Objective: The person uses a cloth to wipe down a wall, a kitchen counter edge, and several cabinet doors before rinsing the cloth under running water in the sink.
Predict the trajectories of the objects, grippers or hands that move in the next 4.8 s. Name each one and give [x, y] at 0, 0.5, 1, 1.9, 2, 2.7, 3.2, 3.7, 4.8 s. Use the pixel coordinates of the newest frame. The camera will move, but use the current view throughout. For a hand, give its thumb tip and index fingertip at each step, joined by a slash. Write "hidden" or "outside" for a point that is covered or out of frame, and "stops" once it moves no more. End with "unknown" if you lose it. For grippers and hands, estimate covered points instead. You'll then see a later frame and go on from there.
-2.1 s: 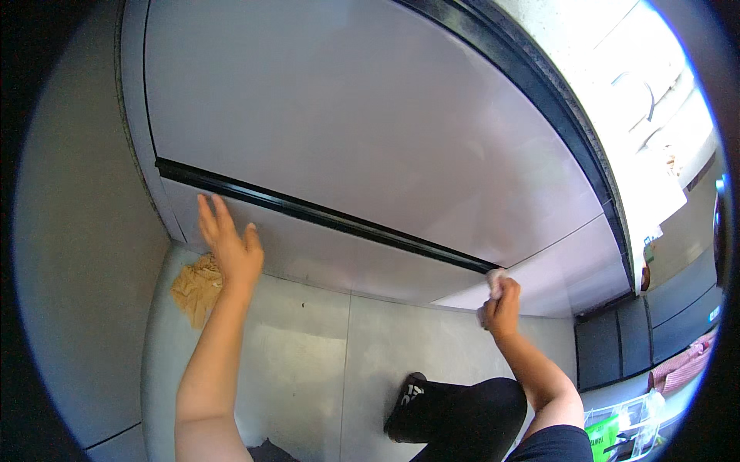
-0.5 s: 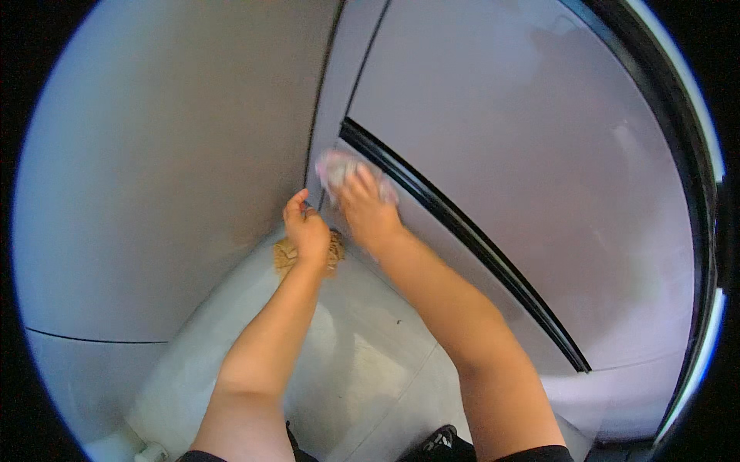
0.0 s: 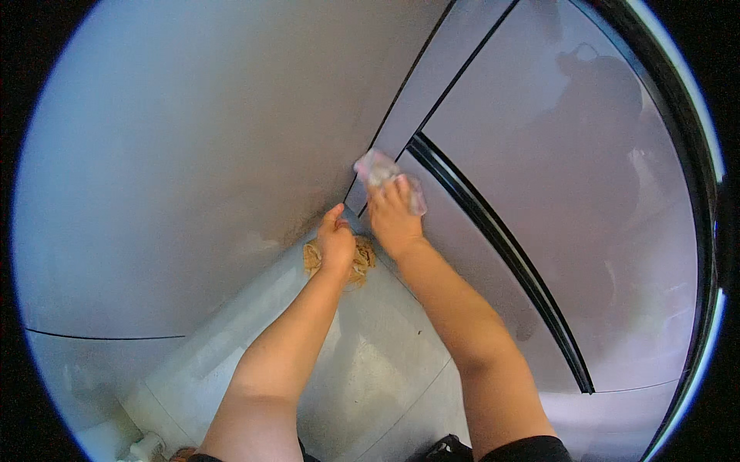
pink and white cloth: [383, 174] [369, 216] [364, 208] [452, 222] [436, 249] [418, 271] [503, 323] [499, 331] [400, 237]
left hand: [349, 219]/[348, 205] [337, 218]/[343, 221] [324, 224]/[331, 226] [373, 217]/[381, 223] [380, 215]/[384, 220] [401, 238]/[393, 240] [440, 254]/[414, 251] [456, 261]/[424, 254] [405, 298]/[390, 287]
right hand: [377, 210]/[374, 187] [360, 240]/[357, 223] [347, 225]/[346, 217] [432, 267]/[431, 252] [428, 282]/[428, 268] [412, 295]/[411, 283] [471, 317]/[493, 307] [478, 342]/[483, 326] [399, 276]/[395, 259]

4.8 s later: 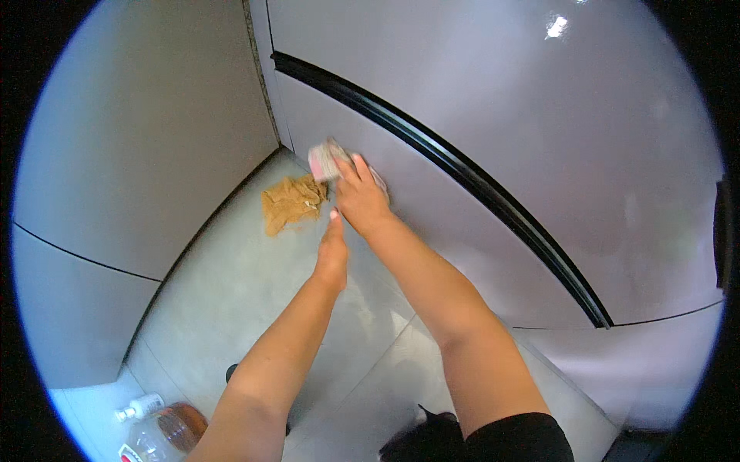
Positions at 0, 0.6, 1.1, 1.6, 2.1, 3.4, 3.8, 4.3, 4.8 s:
pink and white cloth: [334, 163] [461, 279] [464, 292] [502, 307] [522, 308] [441, 283] [397, 249] [315, 186] [453, 276]
left hand: [329, 212]/[331, 212] [404, 236]/[411, 236] [440, 246]/[436, 249] [436, 247]/[432, 254] [449, 265]/[447, 267] [362, 204]/[380, 223] [308, 173]/[332, 185] [266, 157]/[293, 160] [321, 167]/[342, 179]
right hand: [342, 201]/[337, 187] [470, 300]/[469, 289] [471, 311]/[469, 297] [493, 316]/[492, 301] [504, 320]/[508, 306] [455, 273]/[450, 268] [394, 234]/[384, 226] [323, 176]/[315, 171] [435, 274]/[465, 279]

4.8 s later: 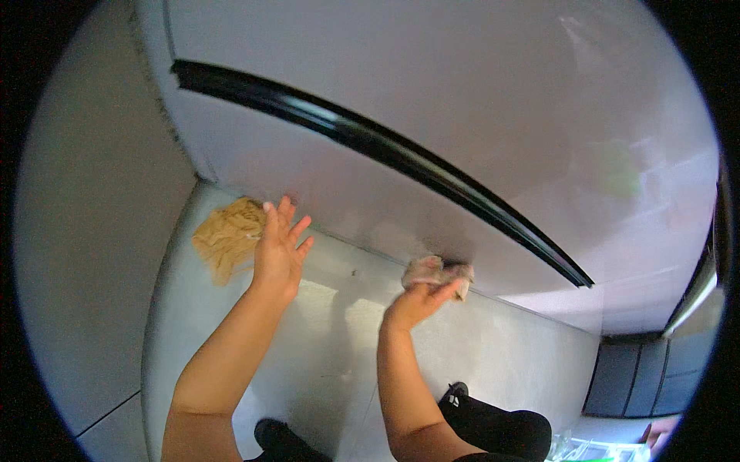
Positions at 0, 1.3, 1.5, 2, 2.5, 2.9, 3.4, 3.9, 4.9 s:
pink and white cloth: [437, 275] [644, 277] [669, 258] [683, 287] [668, 302] [649, 283] [663, 260] [644, 284] [568, 293]
left hand: [268, 202]/[289, 201] [590, 304]/[612, 282] [600, 299]/[622, 278] [626, 293]/[649, 281] [619, 284]/[646, 277] [618, 283]/[644, 277] [607, 282]/[637, 273] [601, 280]/[632, 272] [565, 292]/[597, 281]
right hand: [420, 279]/[448, 273] [620, 273]/[644, 263] [646, 263]/[668, 254] [679, 279]/[683, 274] [674, 294]/[678, 292] [639, 282]/[653, 275] [653, 273]/[661, 263] [635, 283]/[648, 277] [558, 290]/[572, 285]

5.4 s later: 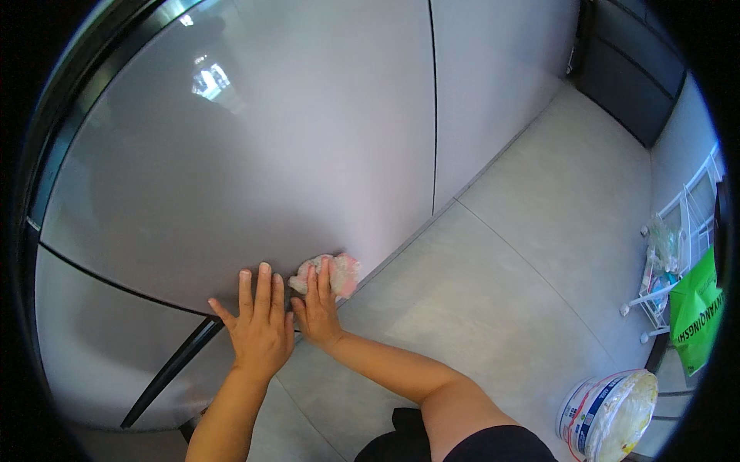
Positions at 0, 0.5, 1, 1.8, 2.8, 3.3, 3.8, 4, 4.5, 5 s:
pink and white cloth: [331, 275] [393, 219] [420, 228] [380, 274] [323, 247] [267, 265] [306, 315] [324, 220] [387, 190] [426, 199]
left hand: [283, 317]/[274, 280] [295, 317]/[290, 277] [305, 311]/[306, 270] [301, 336]/[299, 298] [282, 352]/[273, 321] [257, 347]/[235, 317] [258, 348]/[239, 320] [259, 342]/[242, 310] [308, 308]/[310, 270] [326, 274]/[329, 232]
right hand: [308, 288]/[324, 258] [361, 232]/[378, 211] [426, 214]/[430, 209] [386, 261]/[389, 262] [307, 274]/[300, 254] [253, 299]/[231, 275] [309, 321]/[291, 311] [317, 252]/[311, 219] [359, 219]/[361, 178] [415, 190]/[429, 180]

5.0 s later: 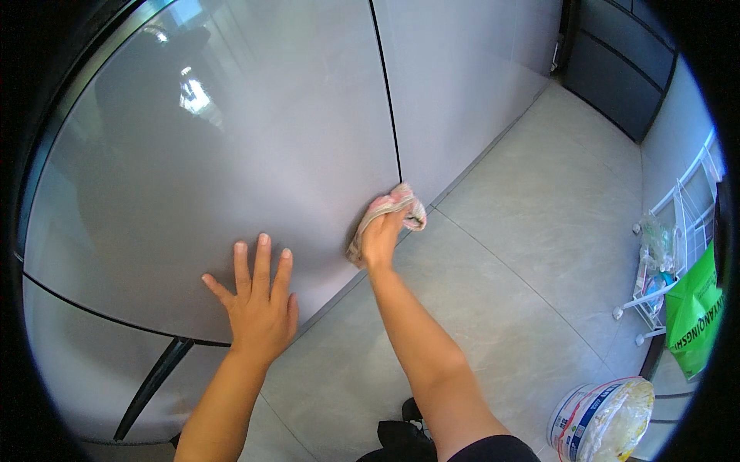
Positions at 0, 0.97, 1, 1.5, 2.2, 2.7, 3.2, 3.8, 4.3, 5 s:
pink and white cloth: [391, 213] [376, 60] [368, 41] [383, 14] outside [420, 170] outside [402, 197] [353, 278] [295, 312]
left hand: [285, 298]/[282, 256] [289, 283]/[276, 224] [284, 280]/[271, 220] [255, 189]/[254, 109] [315, 38]/outside [326, 24]/outside [311, 19]/outside [354, 228]/[371, 183] [332, 297]/[335, 253] [290, 365]/[282, 336]
right hand: [378, 204]/[394, 192] [353, 68]/[368, 42] [340, 62]/[358, 33] [342, 39]/[365, 9] outside [403, 156]/[432, 148] [405, 7]/outside [374, 196]/[397, 181] [343, 273]/[357, 264] [296, 324]/[291, 309]

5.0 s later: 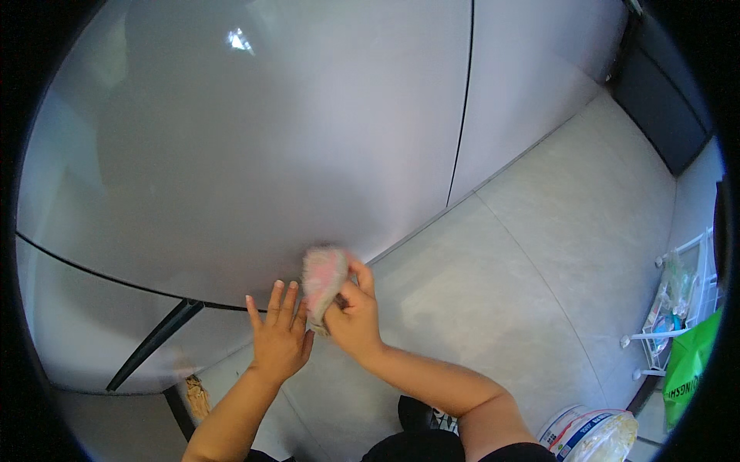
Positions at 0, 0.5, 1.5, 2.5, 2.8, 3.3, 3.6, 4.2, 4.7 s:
pink and white cloth: [324, 281] [346, 255] [258, 250] [349, 279] [298, 313] [218, 325] [217, 344] [158, 354] [231, 344]
left hand: [305, 334]/[303, 303] [284, 340]/[273, 308] [279, 345]/[266, 313] [300, 343]/[293, 315] [287, 352]/[284, 325] [214, 366]/[206, 344] [210, 371]/[196, 350] [194, 379]/[181, 365] [206, 386]/[188, 367]
right hand: [322, 294]/[320, 277] [330, 275]/[321, 259] [274, 266]/[254, 268] [342, 279]/[352, 272] [291, 319]/[289, 317] [235, 338]/[212, 322] [228, 352]/[209, 352] [175, 372]/[156, 373] [239, 355]/[229, 357]

